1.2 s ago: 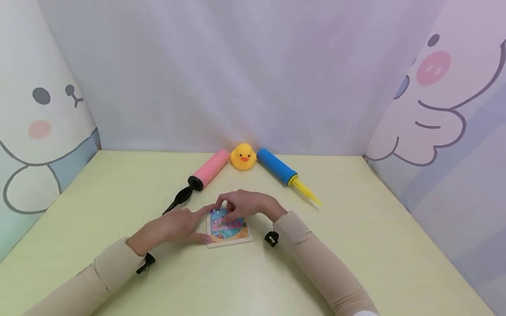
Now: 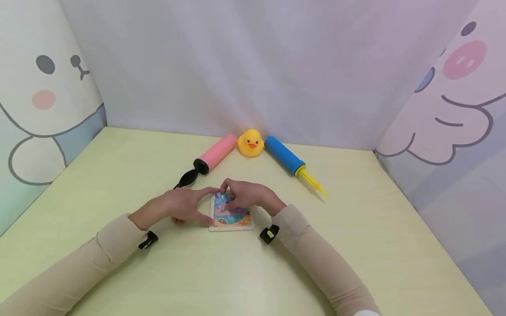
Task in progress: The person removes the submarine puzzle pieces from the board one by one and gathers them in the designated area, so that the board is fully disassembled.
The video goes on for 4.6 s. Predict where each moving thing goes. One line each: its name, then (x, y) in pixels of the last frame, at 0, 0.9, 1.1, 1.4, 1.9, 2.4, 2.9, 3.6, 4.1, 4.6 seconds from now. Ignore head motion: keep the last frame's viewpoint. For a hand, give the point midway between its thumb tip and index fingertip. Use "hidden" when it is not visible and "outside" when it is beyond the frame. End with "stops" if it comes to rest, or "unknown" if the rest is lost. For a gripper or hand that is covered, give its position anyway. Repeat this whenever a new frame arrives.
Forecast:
blue and purple corner puzzle piece: (221, 199) (221, 200) (222, 199) (234, 194) (255, 189) (260, 192) stops
right hand: (222, 203) (220, 199) (221, 198) (234, 191) (256, 187) (259, 188) (257, 187) (241, 192) (228, 199) (229, 200)

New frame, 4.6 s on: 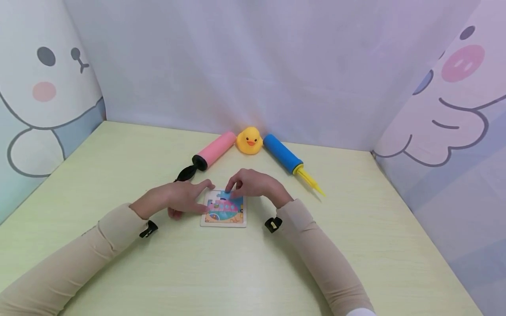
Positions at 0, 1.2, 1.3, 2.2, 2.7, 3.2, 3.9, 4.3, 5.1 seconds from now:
blue two-tab edge puzzle piece: (225, 195) (225, 194) (225, 194) (227, 190) (235, 189) (252, 180) (269, 187) stops
right hand: (227, 196) (225, 198) (225, 198) (229, 192) (238, 189) (256, 179) (274, 185) (276, 186) (272, 184)

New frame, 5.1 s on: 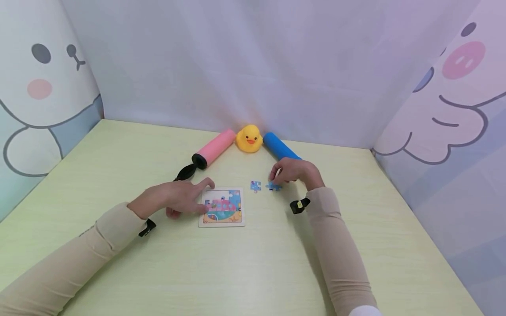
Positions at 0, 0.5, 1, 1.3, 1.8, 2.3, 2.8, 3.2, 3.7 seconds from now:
light blue corner puzzle piece: (235, 195) (235, 195) (235, 195) (235, 194) (234, 195) (235, 194) (234, 192) (237, 194) (244, 190)
right hand: (273, 183) (257, 184) (240, 191) (235, 195) (233, 197) (233, 198) (232, 194) (235, 191) (244, 185)

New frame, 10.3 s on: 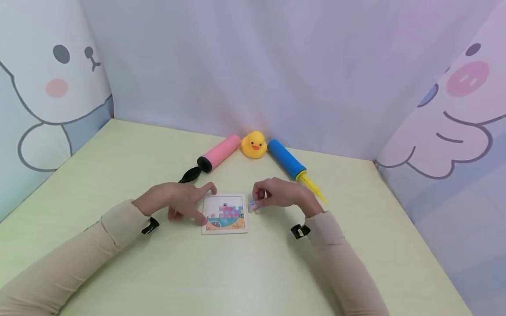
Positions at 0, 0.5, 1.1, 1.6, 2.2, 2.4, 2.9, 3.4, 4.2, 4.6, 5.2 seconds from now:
pink submarine body puzzle piece: (226, 212) (226, 212) (226, 212) (226, 212) (226, 212) (226, 212) (226, 209) (227, 207) (234, 208) (247, 204) (268, 200)
right hand: (257, 205) (260, 206) (261, 206) (255, 205) (230, 212) (227, 213) (227, 215) (228, 213) (231, 211) (246, 200) (268, 195)

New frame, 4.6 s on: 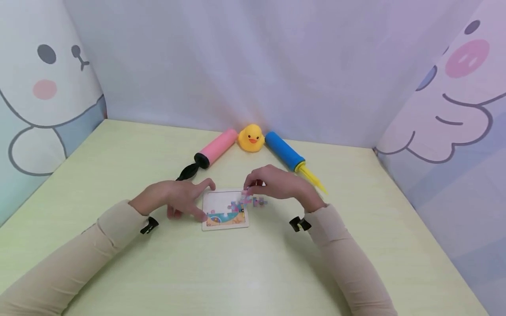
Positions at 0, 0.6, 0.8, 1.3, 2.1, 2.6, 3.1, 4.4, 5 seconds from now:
pink submarine body puzzle piece: (247, 199) (267, 194) (272, 196) (275, 202) (278, 201) (278, 201) (278, 201) hidden hidden
pink and blue edge puzzle piece: (237, 208) (237, 208) (237, 208) (237, 208) (237, 208) (237, 208) (237, 208) (235, 205) (247, 199)
right hand: (246, 196) (267, 189) (272, 191) (275, 197) (275, 196) (275, 191) (262, 190) (233, 211) (245, 199)

